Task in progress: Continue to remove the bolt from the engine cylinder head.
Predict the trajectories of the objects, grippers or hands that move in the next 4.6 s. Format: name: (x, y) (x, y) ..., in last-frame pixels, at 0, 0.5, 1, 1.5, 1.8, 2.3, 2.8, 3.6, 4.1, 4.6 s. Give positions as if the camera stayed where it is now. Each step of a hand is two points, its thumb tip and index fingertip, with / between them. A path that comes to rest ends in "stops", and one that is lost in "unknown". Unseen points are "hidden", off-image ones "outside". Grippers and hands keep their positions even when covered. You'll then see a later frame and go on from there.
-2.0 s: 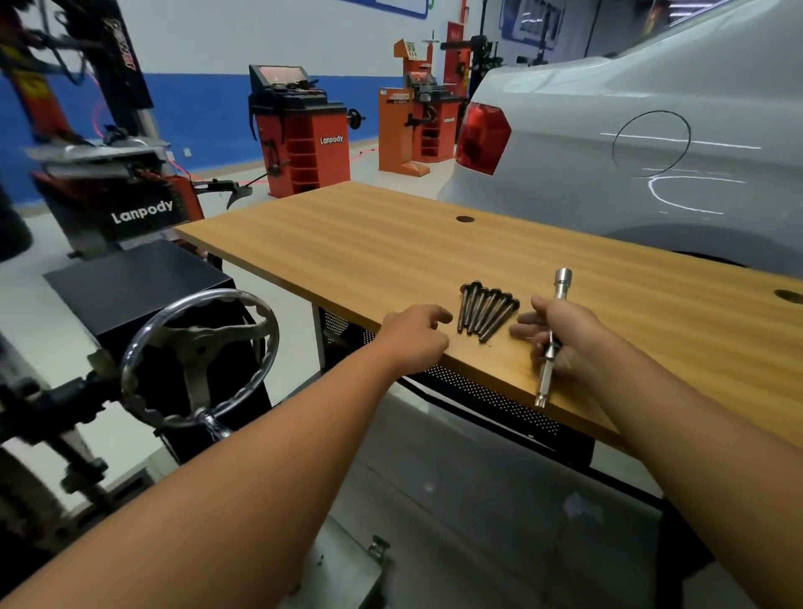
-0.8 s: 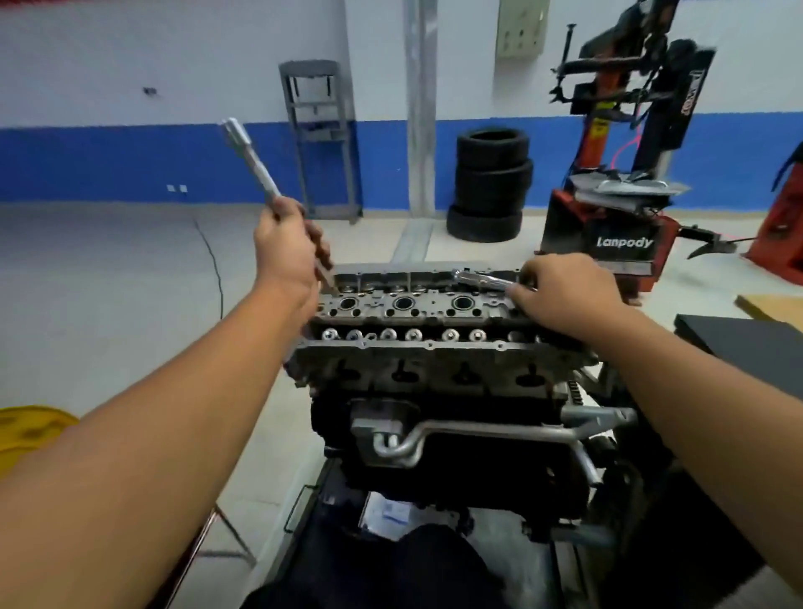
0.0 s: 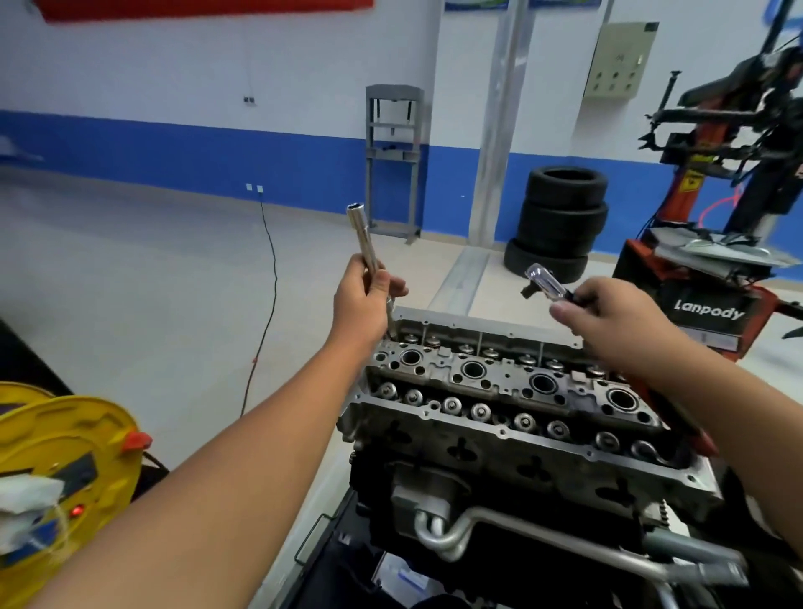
chrome socket extension bar with bit: (374, 270) (386, 277) (388, 279) (376, 263) (381, 265) (389, 268) (386, 270) (382, 273) stops
red-handled ratchet wrench: (596, 316) (489, 236) (449, 206) (422, 217) (474, 202) (458, 247) (394, 269) (454, 182) (458, 188) (448, 204)
left hand: (379, 268)/(386, 271) (393, 273)/(400, 283) (395, 281)/(401, 288) (397, 250)/(386, 257) (403, 237)/(416, 251) (400, 236)/(398, 242) (423, 234)/(417, 242) (410, 227)/(395, 257) (405, 234)/(386, 263) (407, 225)/(398, 225)
right hand: (548, 303)/(566, 310) (455, 230)/(448, 193) (406, 203)/(386, 170) (383, 221)/(361, 208) (372, 215)/(425, 208) (451, 248)/(432, 229) (386, 277)/(405, 282) (468, 190)/(463, 196) (472, 196)/(469, 200) (426, 225)/(428, 228)

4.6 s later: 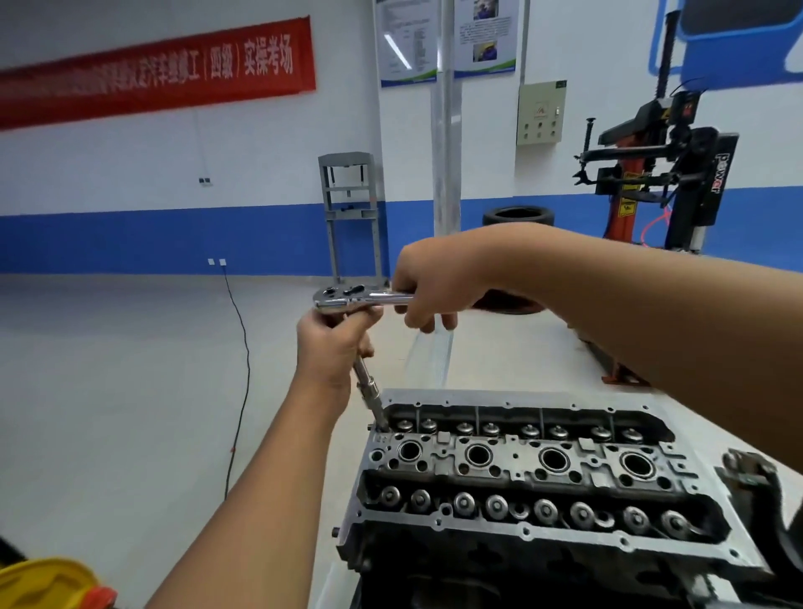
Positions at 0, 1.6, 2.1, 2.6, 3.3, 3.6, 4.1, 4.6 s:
chrome socket extension bar with bit: (360, 370) hidden hidden (380, 357) (374, 376) (376, 373) (371, 373) (368, 373)
red-handled ratchet wrench: (427, 298) (330, 393) (273, 409) (479, 325) (444, 265) (439, 307) (450, 288) (429, 283)
left hand: (385, 314)/(377, 318) (423, 351)/(428, 357) unknown
right hand: (405, 317)/(409, 319) (358, 380)/(393, 375) (218, 374)/(332, 355) (417, 330)/(436, 315) (444, 266)/(442, 272) (396, 320)/(413, 313) (433, 306)/(440, 307) (430, 299)/(436, 294)

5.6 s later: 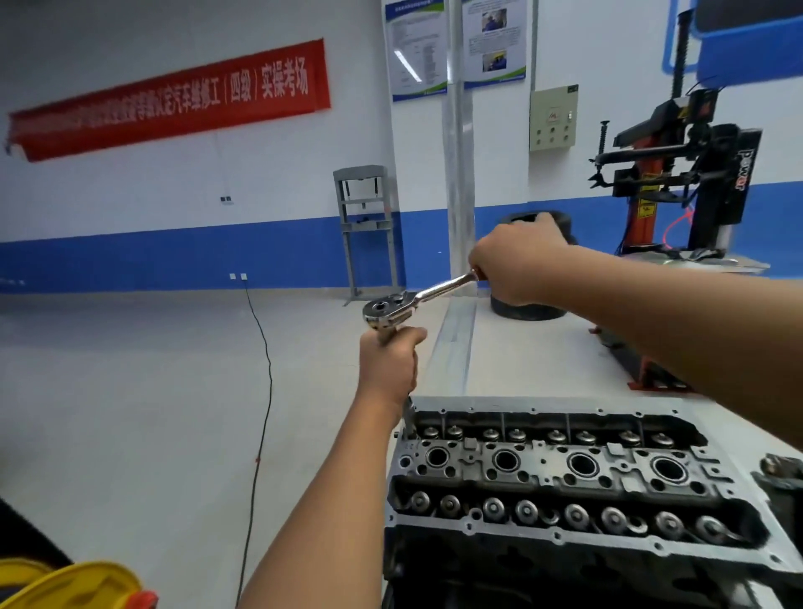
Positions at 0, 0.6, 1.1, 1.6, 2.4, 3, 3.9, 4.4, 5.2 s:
red-handled ratchet wrench: (474, 275) (456, 291) (453, 286) (447, 310) (681, 398) (649, 445) stops
left hand: (416, 337)/(416, 355) (423, 335)/(416, 347) (412, 341)/(407, 351) (386, 358)/(396, 353) (393, 363)/(405, 358) (389, 362)/(398, 358) (410, 381)/(400, 369) (407, 388)/(397, 384) (397, 383)/(397, 379)
right hand: (494, 273)/(491, 279) (448, 311)/(449, 304) (458, 291)/(441, 290) (415, 304)/(361, 298) (593, 402)/(576, 368) (411, 327)/(414, 326) (381, 337)/(384, 346) (371, 343)/(377, 354) (365, 344)/(367, 351)

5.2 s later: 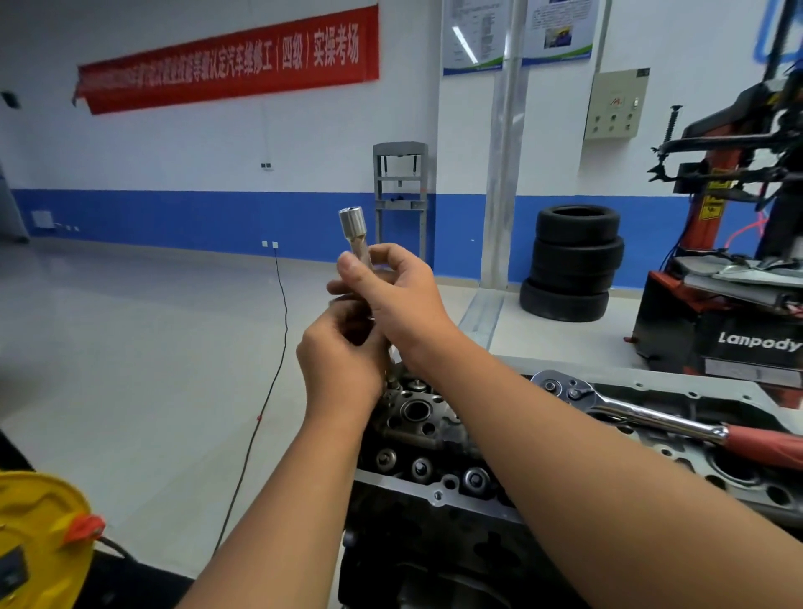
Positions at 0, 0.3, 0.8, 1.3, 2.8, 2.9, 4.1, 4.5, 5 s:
left hand: (383, 317)/(384, 311) (381, 304)/(403, 299) (373, 304)/(389, 304) (375, 306)/(380, 300) (358, 298)/(383, 294) (364, 299)/(380, 294) (377, 301)/(385, 294) stops
right hand: (345, 256)/(348, 268) (362, 251)/(347, 274) (360, 249)/(343, 277) (351, 256)/(346, 270) (364, 244)/(343, 279) (359, 245)/(346, 274) (358, 247)/(354, 271) (362, 247)/(358, 272) (370, 244)/(351, 276)

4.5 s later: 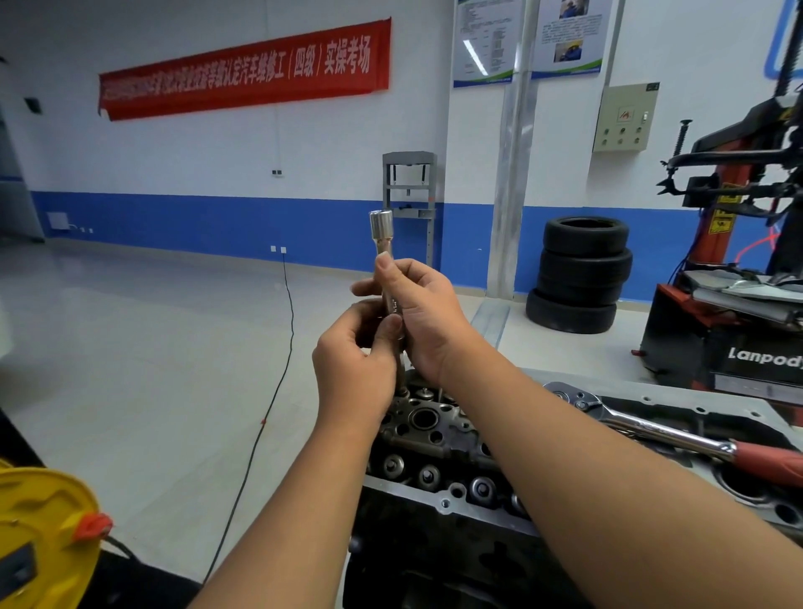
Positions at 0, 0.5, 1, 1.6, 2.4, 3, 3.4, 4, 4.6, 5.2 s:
right hand: (375, 256)/(370, 281) (382, 253)/(363, 284) (395, 245)/(364, 283) (374, 259)/(368, 278) (392, 247)/(367, 279) (378, 262)/(373, 280) (363, 280)/(371, 289) (368, 268)/(369, 288) stops

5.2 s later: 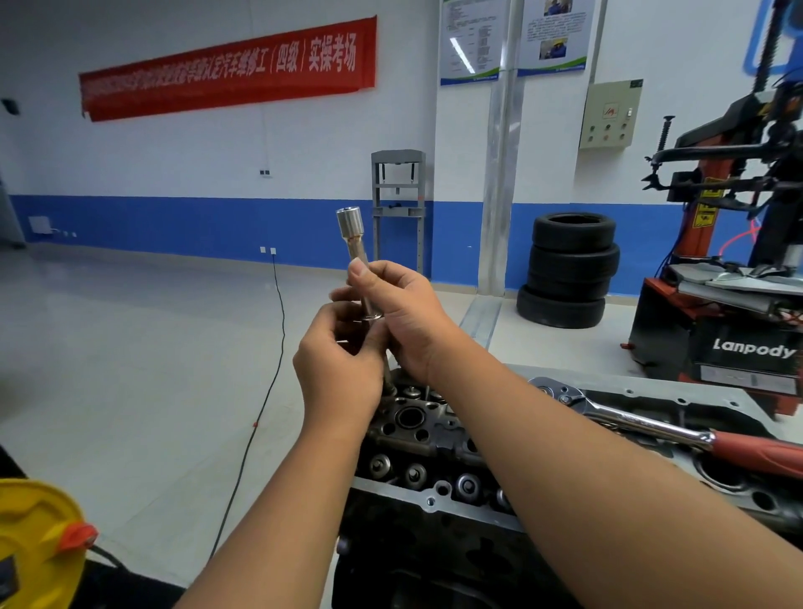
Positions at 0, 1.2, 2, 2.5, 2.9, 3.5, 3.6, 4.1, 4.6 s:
left hand: (383, 318)/(374, 306) (381, 315)/(379, 304) (375, 317)/(382, 304) (365, 299)/(384, 312) (374, 303)/(380, 310) (365, 304)/(384, 310) (372, 306)/(376, 311) (376, 303)/(378, 310) (369, 307)/(386, 304)

